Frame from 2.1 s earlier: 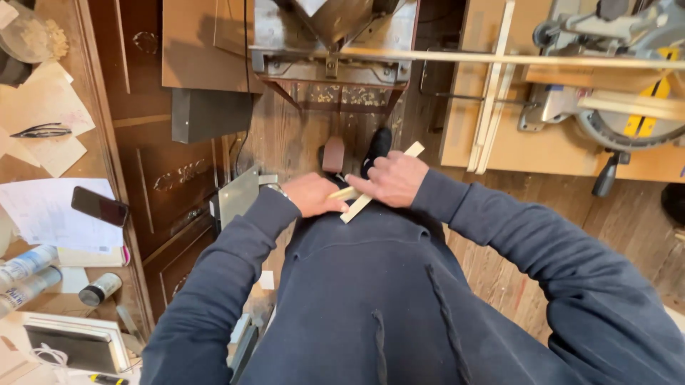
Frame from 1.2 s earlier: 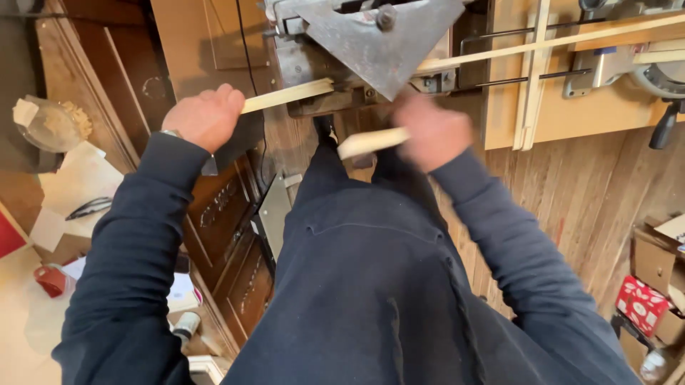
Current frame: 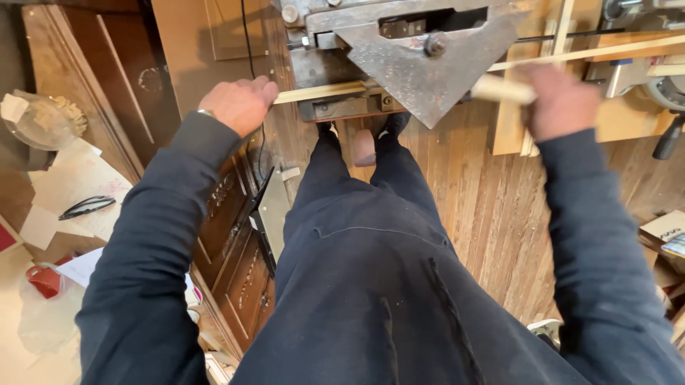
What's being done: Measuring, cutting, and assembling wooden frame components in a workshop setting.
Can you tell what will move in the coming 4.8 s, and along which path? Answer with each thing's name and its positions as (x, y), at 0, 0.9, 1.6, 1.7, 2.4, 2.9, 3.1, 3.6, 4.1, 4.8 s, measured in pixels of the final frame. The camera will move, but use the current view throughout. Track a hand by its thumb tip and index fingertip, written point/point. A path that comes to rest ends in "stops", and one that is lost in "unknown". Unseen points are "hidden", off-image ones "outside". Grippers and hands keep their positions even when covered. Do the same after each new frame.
short pale wooden strip: (316, 94) (302, 95) (309, 92) (303, 104) (319, 91) (304, 90) (306, 89) (308, 90) (312, 88) (316, 87)
short pale wooden strip: (508, 91) (320, 105) (321, 113) (317, 119) (323, 124) (320, 121) (317, 121) (317, 122) (323, 120) (328, 118)
short pale wooden strip: (316, 90) (301, 93) (308, 90) (302, 102) (317, 87) (303, 86) (305, 85) (307, 86) (311, 84) (315, 83)
left hand: (263, 101)/(264, 96) (244, 115)/(229, 90) (261, 93)/(258, 86) (242, 94)/(244, 80) (275, 96)/(286, 88) (278, 94)/(289, 88) (279, 93)/(288, 86) (278, 93)/(288, 86) (283, 91)/(291, 85) (286, 89)/(293, 81)
right hand: (531, 95)/(515, 72) (343, 116)/(326, 88) (341, 121)/(326, 93) (345, 126)/(325, 94) (328, 111)/(331, 76) (321, 119)/(323, 77) (315, 127)/(311, 79) (318, 125)/(322, 75) (319, 126)/(328, 77) (323, 126)/(330, 78)

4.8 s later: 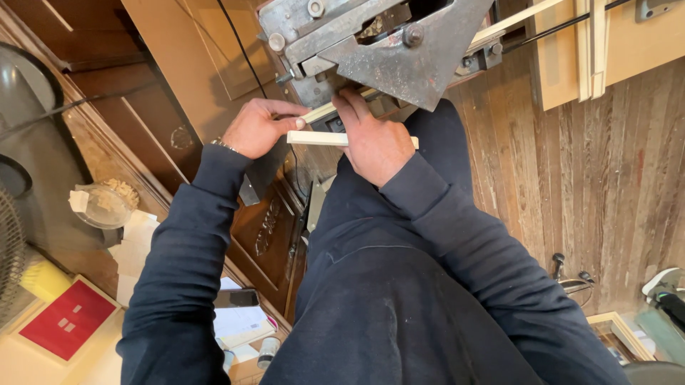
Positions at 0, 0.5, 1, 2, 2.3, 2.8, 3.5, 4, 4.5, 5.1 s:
short pale wooden strip: (327, 111) (330, 111) (301, 113) (473, 193) (519, 194) (543, 221) (576, 40) (562, 26) stops
short pale wooden strip: (348, 140) (347, 142) (328, 210) (557, 178) (597, 171) (554, 189) (600, 46) (586, 129) (509, 192) (509, 185)
short pale wooden strip: (325, 108) (328, 108) (298, 109) (457, 195) (497, 197) (521, 221) (527, 177) (510, 135) (594, 188) (495, 178)
left hand: (299, 122)/(304, 112) (301, 122)/(306, 114) (262, 140)/(279, 132) (398, 213)/(401, 192) (442, 219)/(449, 196) (494, 232)/(497, 217) (497, 217)/(499, 214) (498, 195)/(494, 187) (525, 201)/(526, 182) (467, 226)/(462, 213)
right hand: (345, 149)/(339, 99) (347, 151)/(340, 104) (333, 197)/(327, 167) (509, 191)/(508, 147) (554, 186)/(547, 145) (539, 197)/(542, 209) (568, 74)/(563, 66) (592, 119)/(561, 120) (523, 197)/(509, 201) (528, 167)/(523, 155)

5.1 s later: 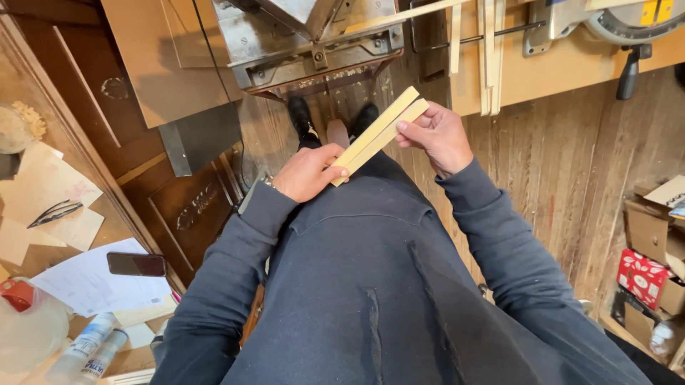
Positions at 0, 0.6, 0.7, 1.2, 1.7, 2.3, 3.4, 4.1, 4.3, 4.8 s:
short pale wooden strip: (385, 139) (324, 135) (327, 141) (317, 138) (289, 120) (266, 114) (241, 104) (209, 51) (216, 53) (222, 54)
short pale wooden strip: (375, 130) (329, 128) (336, 135) (326, 133) (297, 114) (275, 109) (240, 101) (206, 48) (213, 50) (219, 52)
left hand: (346, 171)/(346, 162) (314, 129)/(313, 107) (310, 115)/(301, 91) (306, 106)/(297, 91) (276, 104)/(266, 93) (257, 100)/(249, 89) (184, 116)/(202, 122) (179, 62)/(190, 58) (190, 64)/(200, 60) (200, 66)/(205, 51)
right hand: (402, 123)/(400, 115) (342, 154)/(354, 148) (333, 141)/(338, 145) (325, 142)/(326, 145) (302, 148)/(315, 124) (282, 142)/(298, 121) (222, 113)/(222, 108) (207, 86)/(194, 29) (214, 89)/(205, 35) (224, 94)/(221, 41)

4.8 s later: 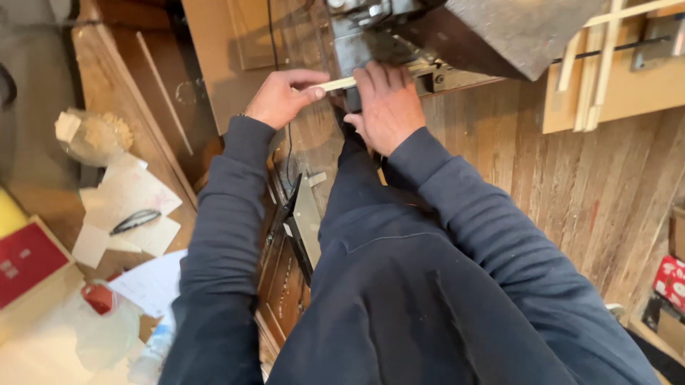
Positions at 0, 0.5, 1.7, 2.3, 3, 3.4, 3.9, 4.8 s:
short pale wooden strip: (348, 82) (350, 88) (361, 75) (359, 75) (366, 78) stops
left hand: (321, 93)/(325, 77) (315, 98)/(306, 87) (336, 84)/(347, 74) (331, 88)/(342, 77) (329, 90)/(340, 79) (331, 87)/(341, 76) (336, 85)/(344, 76) (339, 94)/(344, 83)
right hand: (347, 123)/(356, 72) (358, 125)/(365, 84) (349, 118)/(368, 68) (348, 114)/(367, 68) (347, 117)/(366, 71) (348, 116)/(366, 69) (350, 116)/(371, 67) (351, 121)/(372, 73)

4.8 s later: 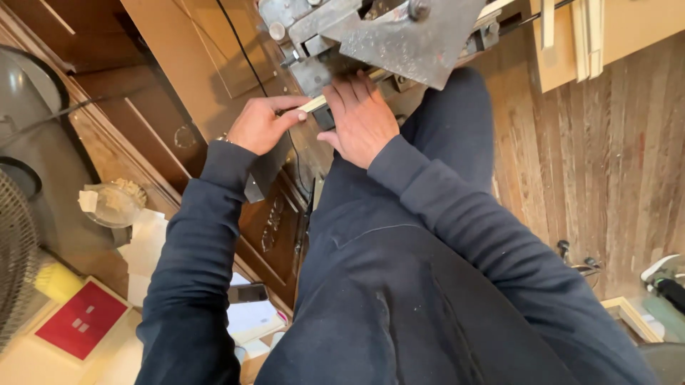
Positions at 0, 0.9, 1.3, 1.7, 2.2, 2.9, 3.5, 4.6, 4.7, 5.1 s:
short pale wooden strip: (548, 21) (548, 21) (548, 21) (548, 21) (548, 21) (548, 21) (548, 21) (482, 2) (488, 63) (546, 103)
short pale wooden strip: (321, 102) (369, 190) (519, 241) (516, 212) outside outside outside (483, 15) (486, 76) (540, 117)
short pale wooden strip: (319, 99) (367, 183) (490, 233) (490, 214) (466, 146) (570, 117) outside outside stops
left hand: (303, 118)/(307, 105) (328, 212)/(313, 198) (463, 243)/(468, 219) (450, 221)/(466, 202) (444, 183)/(446, 175) (548, 121)/(592, 98) (602, 121)/(595, 100) (557, 144)/(548, 129) (553, 145)/(543, 129) (545, 149)/(537, 133)
right hand: (321, 141)/(328, 90) (428, 163)/(434, 159) (514, 230)/(509, 221) (520, 208)/(513, 222) (577, 4)/(563, 18) (645, 107)/(611, 110) (621, 17)/(611, 12) (542, 35)/outside (565, 92)/(579, 52) (607, 104)/(616, 96)

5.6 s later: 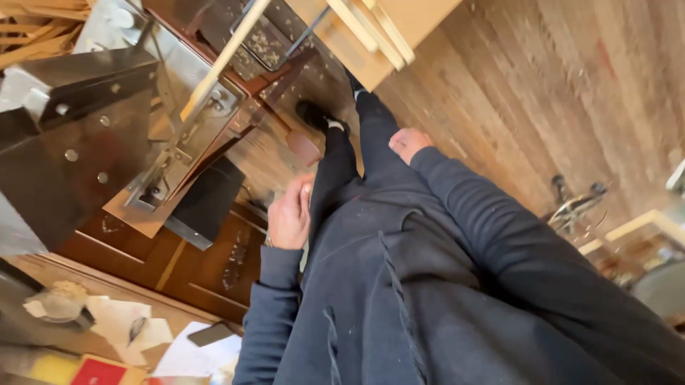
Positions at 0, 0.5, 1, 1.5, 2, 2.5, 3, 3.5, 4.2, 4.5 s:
short pale wooden strip: (411, 56) (401, 39) (401, 39) (384, 43) (409, 70) (419, 150) (348, 223) (403, 168) (669, 174) outside
short pale wooden strip: (406, 68) (392, 49) (392, 49) (375, 53) (409, 75) (423, 150) (356, 222) (413, 170) (664, 183) outside
pair of longer wooden strips: (385, 32) (385, 32) (385, 32) (385, 32) (385, 32) (385, 32) (377, 29) (435, 125) (672, 144) outside
left hand: (308, 189)/(312, 179) (357, 172)/(365, 164) (392, 99)/(390, 95) (368, 51)/(368, 41) (393, 86)/(389, 81) (416, 173)/(416, 174) (359, 223)/(358, 212) (415, 169)/(414, 168) (646, 172)/(656, 152) outside
right hand: (391, 145)/(394, 143) (416, 175)/(421, 168) (471, 159)/(479, 140) (458, 129)/(466, 117) (464, 125)/(471, 110) (445, 124)/(448, 112) (387, 62)/(400, 40) (439, 171)/(444, 165) (667, 153)/(645, 140) outside

